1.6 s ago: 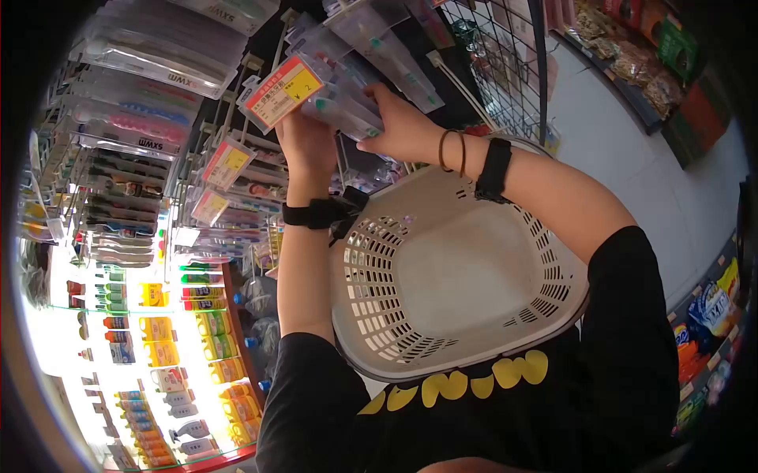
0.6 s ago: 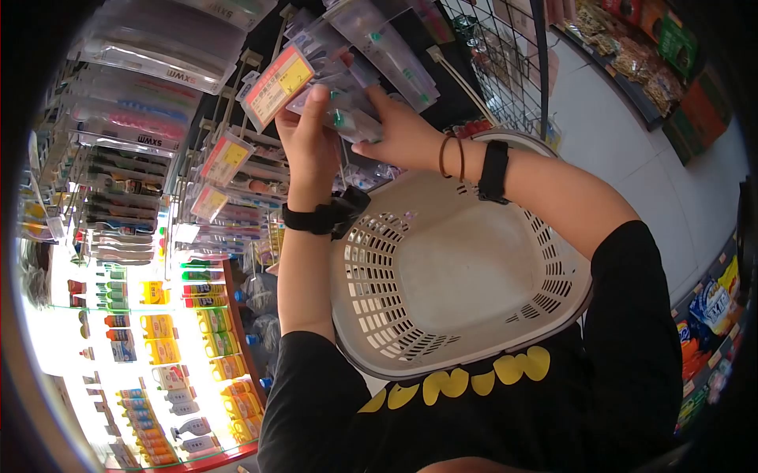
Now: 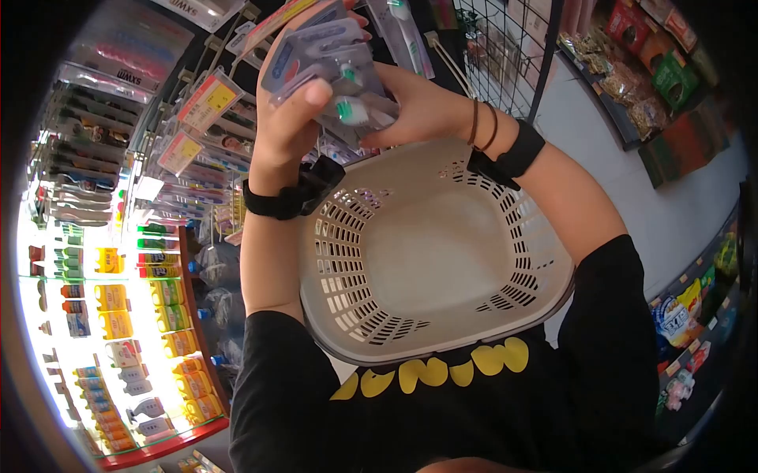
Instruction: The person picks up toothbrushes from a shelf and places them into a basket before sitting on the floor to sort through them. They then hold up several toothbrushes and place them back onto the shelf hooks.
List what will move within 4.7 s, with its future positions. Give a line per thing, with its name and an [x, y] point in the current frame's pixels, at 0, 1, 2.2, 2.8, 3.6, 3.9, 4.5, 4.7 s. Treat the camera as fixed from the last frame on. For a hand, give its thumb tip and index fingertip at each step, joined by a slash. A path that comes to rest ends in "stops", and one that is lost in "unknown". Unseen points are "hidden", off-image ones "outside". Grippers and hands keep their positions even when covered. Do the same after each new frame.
bunch of clear toothbrush packs: [335, 85] [387, 245] [426, 233] stops
bunch of clear toothbrush packs: hidden hidden [357, 43] [354, 48] [343, 68] [342, 78] [304, 127] [305, 196]
left hand: [316, 90]/[328, 5] [370, 102]/[378, 104] [326, 12]/[321, 11] [314, 20]/[324, 15] [345, 44]/[343, 22] [340, 57]/[338, 28] [225, 122]/[303, 27] [216, 121]/[323, 32]
right hand: [364, 149]/[332, 87] [443, 237]/[414, 220] [393, 218]/[385, 199] [381, 194]/[372, 180] [351, 105]/[381, 22] [346, 115]/[367, 41] [359, 138]/[342, 80] [371, 188]/[328, 144]

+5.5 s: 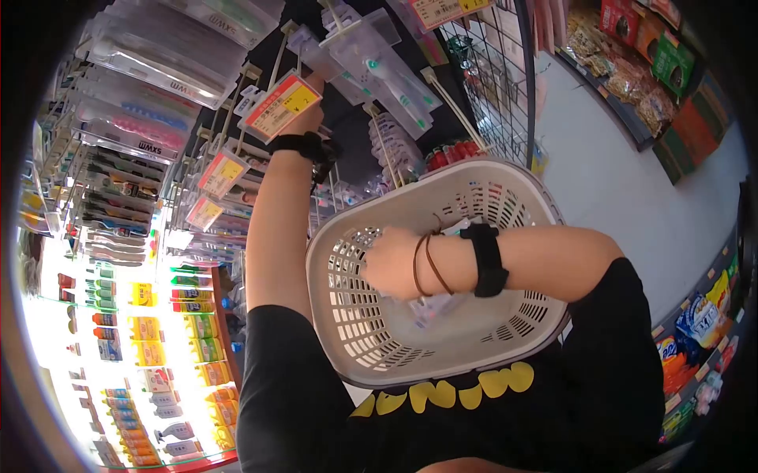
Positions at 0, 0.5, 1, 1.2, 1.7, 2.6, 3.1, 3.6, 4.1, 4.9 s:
bunch of clear toothbrush packs: [335, 71] [334, 79] [339, 86] [333, 99] [336, 134] [326, 119] [335, 121] [332, 127] [330, 140] [375, 307]
left hand: [316, 74]/[311, 66] [334, 42]/[328, 39] [322, 46]/[317, 45] [317, 55]/[313, 54] [324, 87]/[309, 86] [276, 107]/[286, 87] [308, 107]/[304, 83] [308, 120]/[291, 96] [309, 146]/[310, 99] [271, 155]/[291, 171]
right hand: [402, 286]/[392, 277] [413, 281]/[406, 272] [410, 298]/[406, 282] [407, 288]/[403, 272] [351, 161]/[361, 94] [341, 152]/[353, 92] [343, 155]/[354, 93] [345, 162]/[348, 104] [366, 168]/[361, 112] [422, 291]/[385, 277]

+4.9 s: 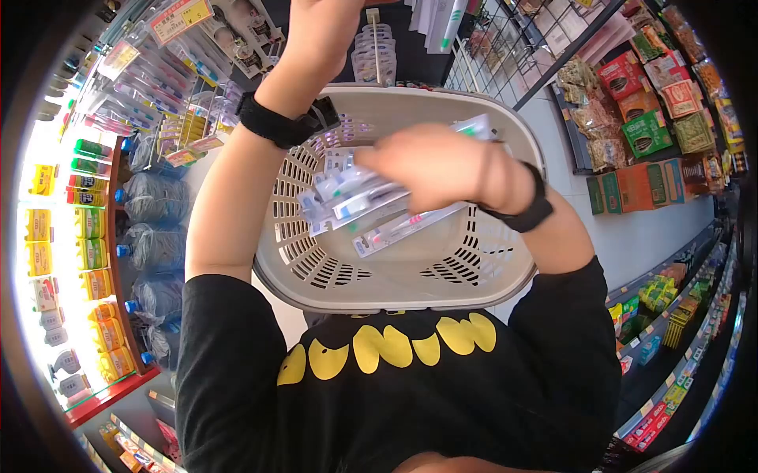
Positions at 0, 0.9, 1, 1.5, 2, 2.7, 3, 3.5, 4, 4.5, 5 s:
bunch of clear toothbrush packs: [367, 192] [404, 187] stops
bunch of clear toothbrush packs: [441, 24] [441, 24] [441, 24] outside [440, 1] outside outside [452, 1] outside [460, 8] [471, 3]
left hand: outside outside outside outside outside outside outside [504, 7]/outside [509, 16]/outside [510, 26]/outside [526, 38]/outside
right hand: [412, 192]/[374, 164] [389, 156]/[373, 132] [388, 170]/[369, 149] [458, 24]/[453, 23] [455, 14]/outside [431, 7]/outside [431, 4]/outside [439, 11]/outside [445, 23]/outside [445, 26]/outside [447, 40]/outside

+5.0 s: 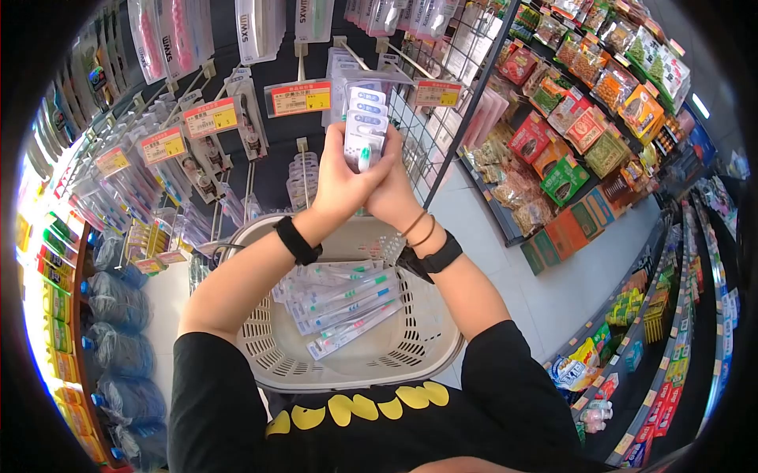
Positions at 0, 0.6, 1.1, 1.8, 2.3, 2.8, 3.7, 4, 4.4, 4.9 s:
beige plastic shopping basket: [343, 304] [343, 304] [343, 304] [343, 304] [343, 304] [347, 319] [358, 308] [341, 305] [333, 310] [333, 315]
bunch of clear toothbrush packs: [366, 132] [361, 141] [357, 141] [302, 295] [324, 307] [342, 317] stops
left hand: [393, 159]/[362, 126] [391, 170]/[326, 112] [326, 124]/[298, 104] [451, 317]/[466, 300] [424, 293]/[440, 271] [365, 212]/[363, 217] [249, 308]/[266, 311] [261, 325]/[254, 317] [270, 319]/[258, 307] [279, 316]/[276, 318]
right hand: [342, 174]/[381, 125] [336, 189]/[333, 150] [368, 166]/[368, 117] [335, 273]/[303, 244] [375, 251]/[349, 233] [440, 295]/[432, 274] [435, 268]/[424, 257] [396, 265]/[388, 263] [389, 293]/[390, 287] [387, 296]/[383, 292]

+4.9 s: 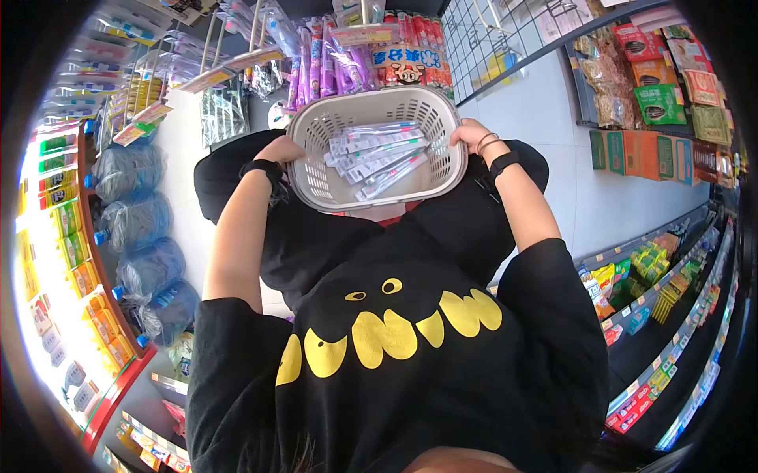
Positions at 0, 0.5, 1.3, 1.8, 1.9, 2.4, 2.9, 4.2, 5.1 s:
left hand: [304, 156]/[300, 158] [343, 195]/[329, 193] [384, 222]/[373, 229] [391, 216]/[381, 222] [391, 213]/[382, 219] [367, 185]/[359, 199] [290, 133]/[296, 128] [297, 141]/[300, 137] [304, 130]/[308, 121]
right hand: [452, 142]/[447, 134] [444, 135]/[441, 122] [445, 134]/[445, 120] [437, 133]/[439, 123] [436, 130]/[440, 122] [439, 144]/[434, 137] [428, 146]/[426, 141] [430, 153]/[432, 149] [421, 125]/[429, 120]

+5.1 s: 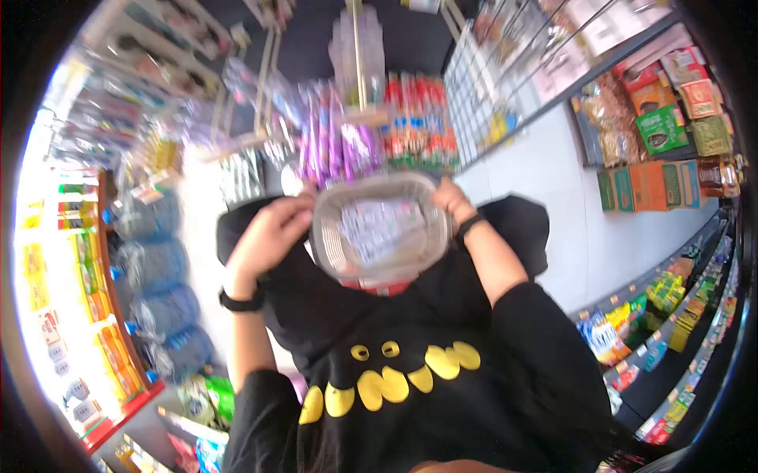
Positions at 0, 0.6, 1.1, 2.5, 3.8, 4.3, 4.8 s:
green toothbrush packs: hidden outside outside outside [382, 260] [373, 249] [393, 244]
blue toothbrush in white and yellow pack: hidden hidden hidden outside [393, 229] [491, 217] [460, 223]
left hand: [309, 217]/[313, 206] outside outside [566, 19]/outside [385, 239]/[395, 224] [361, 236]/[363, 226] [375, 214]/[380, 212]

